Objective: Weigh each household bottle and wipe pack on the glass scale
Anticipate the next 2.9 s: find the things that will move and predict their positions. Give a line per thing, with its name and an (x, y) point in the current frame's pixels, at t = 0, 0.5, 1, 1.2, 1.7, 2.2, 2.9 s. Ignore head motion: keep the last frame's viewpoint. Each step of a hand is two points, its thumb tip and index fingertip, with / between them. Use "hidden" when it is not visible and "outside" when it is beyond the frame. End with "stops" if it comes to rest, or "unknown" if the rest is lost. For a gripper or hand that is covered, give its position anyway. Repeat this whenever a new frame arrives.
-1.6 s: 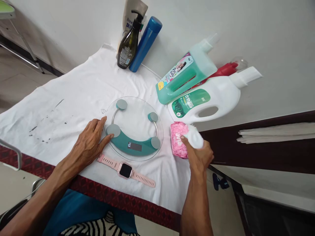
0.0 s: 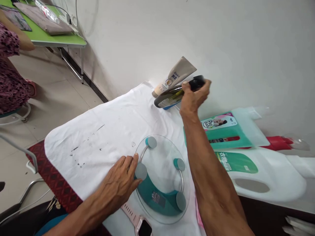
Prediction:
dark green pump bottle: (195, 130) (224, 180) (217, 192) (220, 192) (224, 193) stops

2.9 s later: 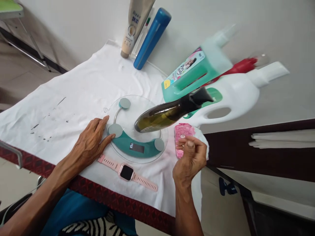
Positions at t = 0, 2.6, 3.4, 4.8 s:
blue plastic bottle: (152, 39) (158, 53) (172, 109) (180, 105)
right hand: (189, 140)/(184, 137) (161, 44)/(170, 42) (165, 118)/(173, 108) (185, 142)/(168, 147)

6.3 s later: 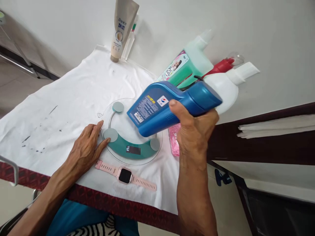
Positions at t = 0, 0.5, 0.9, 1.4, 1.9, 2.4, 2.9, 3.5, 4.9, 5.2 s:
blue plastic bottle: (170, 107) (212, 108) (192, 113) (198, 114) stops
beige Rejoice tube: (123, 28) (123, 28) (123, 28) (123, 28) (123, 28) (120, 30) (150, 50) (175, 110) (177, 105) (177, 105)
left hand: (108, 137)/(105, 121) (108, 137)/(104, 121) (109, 136)/(105, 121) (108, 137)/(106, 120) (110, 139)/(105, 119) (113, 145)/(109, 125) (108, 141)/(105, 123) (108, 139)/(104, 123) stops
right hand: (171, 99)/(185, 96) (214, 104)/(241, 101) (188, 107)/(206, 104) (199, 90)/(246, 71) (111, 40)/(126, 35) (117, 34)/(120, 34) (136, 54)/(146, 61) (159, 121)/(166, 121) (179, 142)/(164, 149) (179, 142)/(164, 150)

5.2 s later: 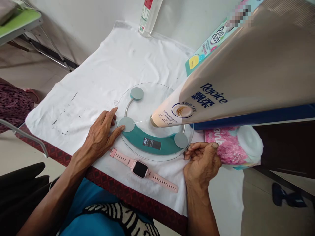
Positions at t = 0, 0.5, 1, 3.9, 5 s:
beige Rejoice tube: (224, 87) (224, 87) outside (284, 133) (284, 133)
clear bottle with red label: (150, 14) (150, 14) (150, 14) (218, 40) (190, 87)
right hand: (219, 142)/(192, 148) (205, 129)/(225, 115) (274, 106)/(277, 107) (166, 52)/(191, 37) (222, 152)/(200, 156)

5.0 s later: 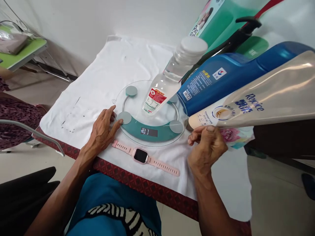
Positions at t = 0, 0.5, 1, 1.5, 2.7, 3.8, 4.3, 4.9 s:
blue plastic bottle: (224, 75) (224, 75) (224, 75) (224, 75) (224, 75) (224, 75) (228, 76) (245, 67)
clear bottle with red label: (170, 77) (170, 77) (170, 77) (168, 79) (243, 137) stops
left hand: (121, 120)/(117, 107) (122, 119)/(117, 106) (122, 120)/(117, 107) (123, 120)/(117, 106) (123, 120)/(117, 105) (230, 69)/(208, 55) (213, 89)/(245, 52) (233, 80)/(238, 51)
right hand: (208, 127)/(193, 136) (197, 123)/(184, 135) (198, 123)/(187, 135) (146, 90)/(169, 71) (209, 131)/(249, 128) unknown

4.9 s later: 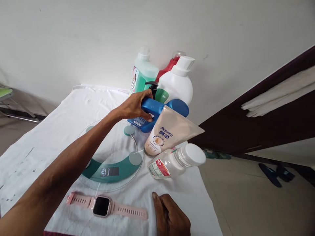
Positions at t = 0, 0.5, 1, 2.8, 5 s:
dark green pump bottle: (151, 90) (151, 90) (151, 90) hidden (147, 104)
blue plastic bottle: (155, 113) (129, 107) (113, 124) (116, 122) (116, 122)
left hand: (153, 120)/(149, 104) (125, 111)/(112, 101) (112, 134)/(99, 119) (77, 128)/(92, 120) (156, 93)/(146, 90)
right hand: (155, 197)/(158, 216) (153, 197)/(160, 219) (144, 197)/(152, 215) (130, 180)/(141, 198) unknown

